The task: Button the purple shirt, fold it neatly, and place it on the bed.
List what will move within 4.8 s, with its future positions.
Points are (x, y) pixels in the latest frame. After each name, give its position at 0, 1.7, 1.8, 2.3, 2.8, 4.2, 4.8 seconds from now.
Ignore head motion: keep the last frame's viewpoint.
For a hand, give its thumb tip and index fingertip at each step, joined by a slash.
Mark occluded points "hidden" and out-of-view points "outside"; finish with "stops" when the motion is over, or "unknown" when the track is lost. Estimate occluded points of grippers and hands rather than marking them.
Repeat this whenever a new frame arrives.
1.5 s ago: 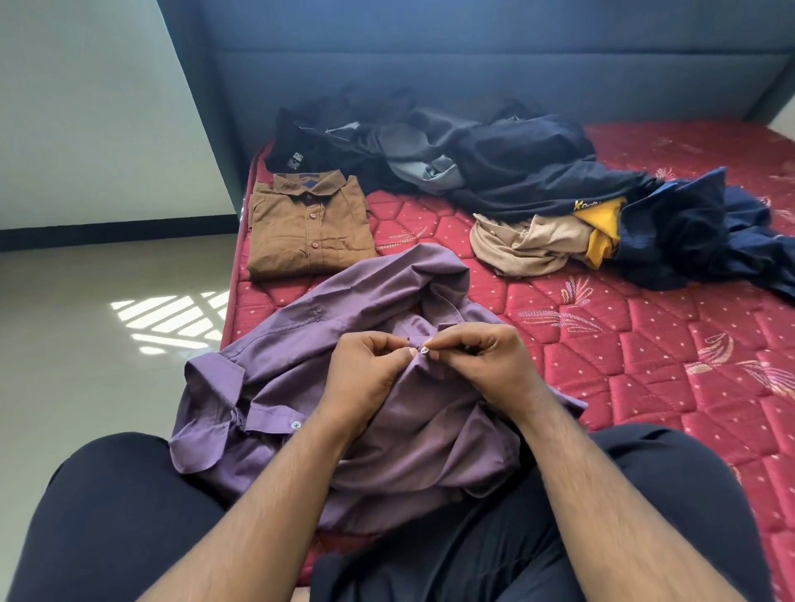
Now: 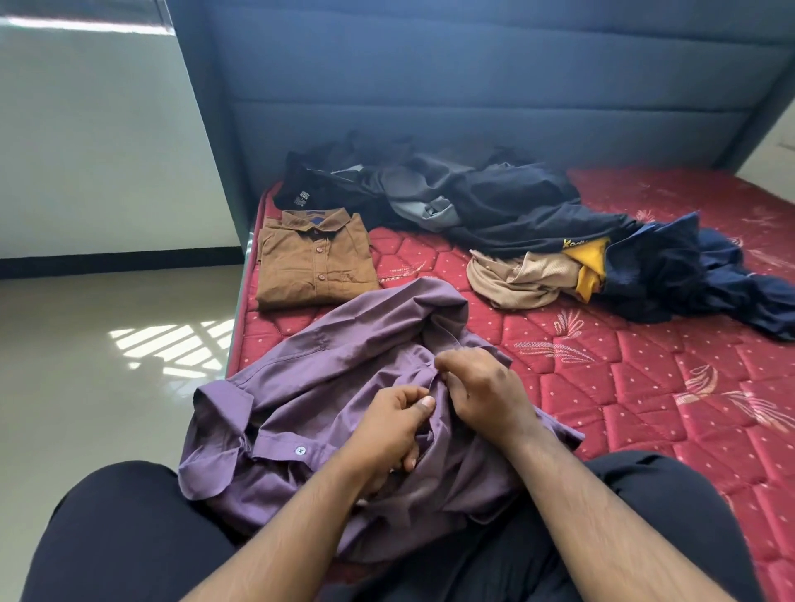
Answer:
purple button-up shirt: (366, 391) (441, 116) (432, 233) (428, 284) (434, 246) (349, 166) (358, 151)
left hand: (427, 401)/(432, 419) (363, 201)/(376, 174) (375, 337)/(383, 308) (385, 354)/(394, 331) (369, 259)/(369, 260) outside outside
right hand: (449, 372)/(439, 367) (531, 211)/(530, 207) (487, 337)/(493, 334) (495, 375)/(488, 360) (530, 267)/(521, 258) (613, 5)/outside outside

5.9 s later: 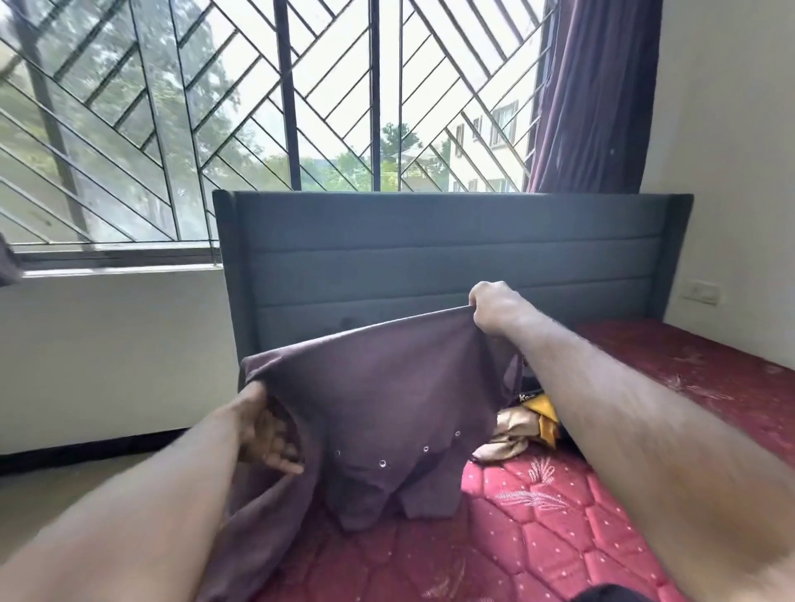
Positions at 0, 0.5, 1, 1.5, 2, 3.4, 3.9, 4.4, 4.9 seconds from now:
purple button-up shirt: (366, 428) (370, 384) (373, 343) (382, 397) (422, 314) (420, 505) (419, 491) (418, 485) (412, 493)

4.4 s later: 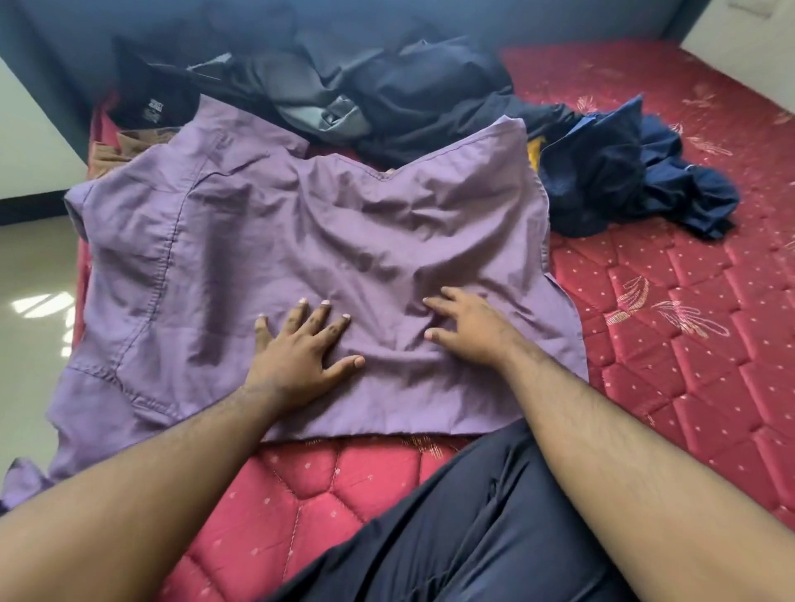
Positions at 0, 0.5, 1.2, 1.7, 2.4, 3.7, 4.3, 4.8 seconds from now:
purple button-up shirt: (335, 279) (327, 291) (340, 300) (317, 316) (310, 306) (317, 291) (325, 288) (332, 305)
left hand: (360, 358)/(346, 309) (322, 375)/(311, 312) (105, 374)/(59, 347) (32, 468)/(21, 469) (330, 401)/(318, 342) (404, 350)/(395, 298) (397, 315)/(388, 278) (303, 338)/(286, 294)
right hand: (429, 334)/(430, 295) (424, 359)/(454, 299) (367, 425)/(351, 349) (347, 443)/(347, 435) (554, 364)/(570, 335) (519, 305)/(550, 286) (408, 316)/(409, 275) (400, 338)/(427, 286)

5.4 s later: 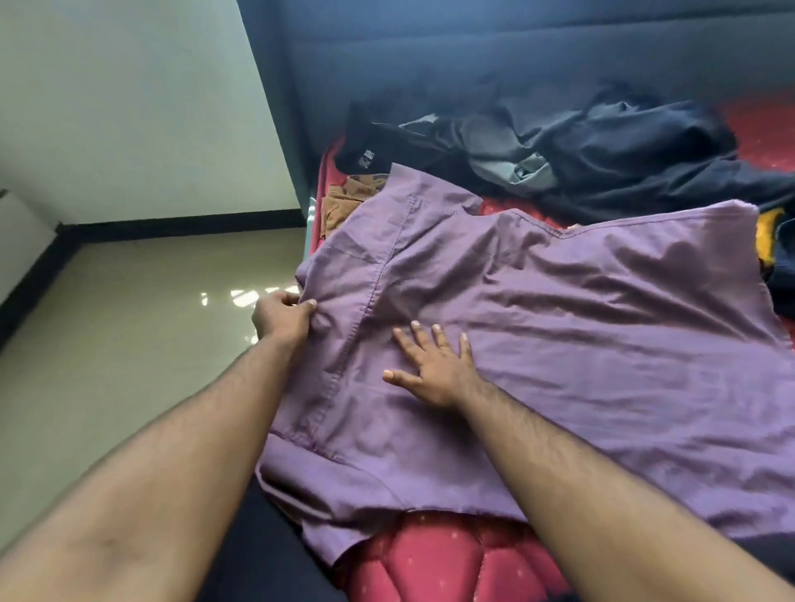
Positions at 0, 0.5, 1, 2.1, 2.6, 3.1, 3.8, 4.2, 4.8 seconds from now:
purple button-up shirt: (515, 360) (514, 361) (537, 363) (519, 301) (511, 310) (519, 320) (508, 314) stops
left hand: (318, 301)/(305, 306) (361, 344)/(342, 313) (458, 537)/(455, 426) (460, 302)/(447, 302) (400, 358)/(362, 323) (345, 360)/(328, 361) (312, 339)/(297, 334) (293, 344)/(277, 337) (494, 382)/(503, 356)
right hand: (385, 374)/(396, 327) (448, 387)/(460, 334) (576, 527)/(560, 421) (792, 362)/(768, 347) (565, 387)/(547, 358) (391, 439)/(393, 361) (435, 388)/(417, 364) (428, 404)/(419, 376) (562, 417)/(571, 365)

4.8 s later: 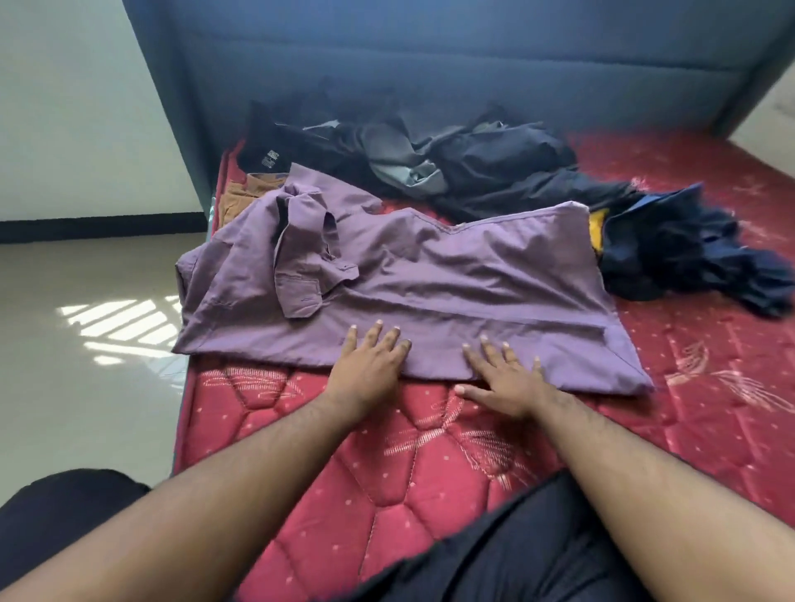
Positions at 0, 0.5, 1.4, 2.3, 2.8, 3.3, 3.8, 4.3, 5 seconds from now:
purple button-up shirt: (410, 298) (402, 295) (420, 289) (422, 291) (425, 290) (417, 288) (437, 308) (442, 341) (432, 338)
left hand: (394, 358)/(405, 337) (439, 362)/(421, 322) (506, 384)/(484, 332) (505, 387)/(480, 342) (351, 378)/(344, 352) (249, 363)/(251, 356) (231, 392)/(243, 381) (219, 449)/(228, 442) (407, 434)/(403, 386)
right hand: (455, 386)/(464, 342) (567, 344)/(579, 328) (650, 395)/(653, 385) (668, 383)/(652, 368) (528, 378)/(509, 348) (535, 378)/(525, 356) (566, 395)/(549, 386) (575, 424)/(561, 407) (463, 413)/(458, 415)

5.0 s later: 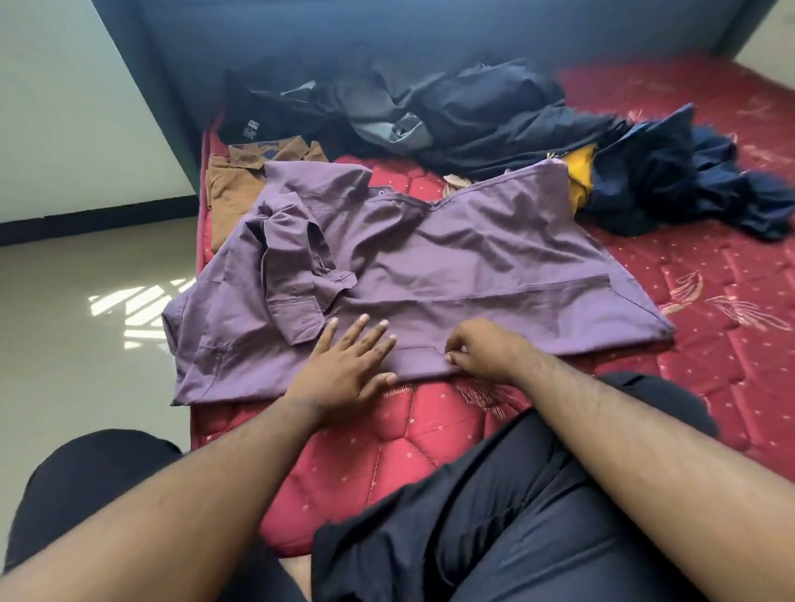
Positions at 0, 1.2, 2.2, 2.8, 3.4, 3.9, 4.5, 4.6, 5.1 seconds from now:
purple button-up shirt: (416, 285) (410, 275) (407, 298) (410, 294) (388, 292) (409, 288) (397, 294) (395, 294) (408, 281)
left hand: (395, 373)/(392, 335) (388, 377)/(394, 333) (247, 378)/(272, 361) (234, 308)/(245, 294) (253, 308)/(250, 293) (284, 268)/(261, 226) (304, 220)/(309, 206) (301, 209)/(303, 190) (262, 241)/(275, 232)
right hand: (451, 354)/(448, 357) (531, 347)/(519, 303) (276, 348)/(296, 337) (272, 292)/(299, 281) (403, 138)/(390, 140) (401, 239)/(405, 194) (446, 200)/(421, 194) (442, 181)/(422, 177) (464, 67)/(445, 61)

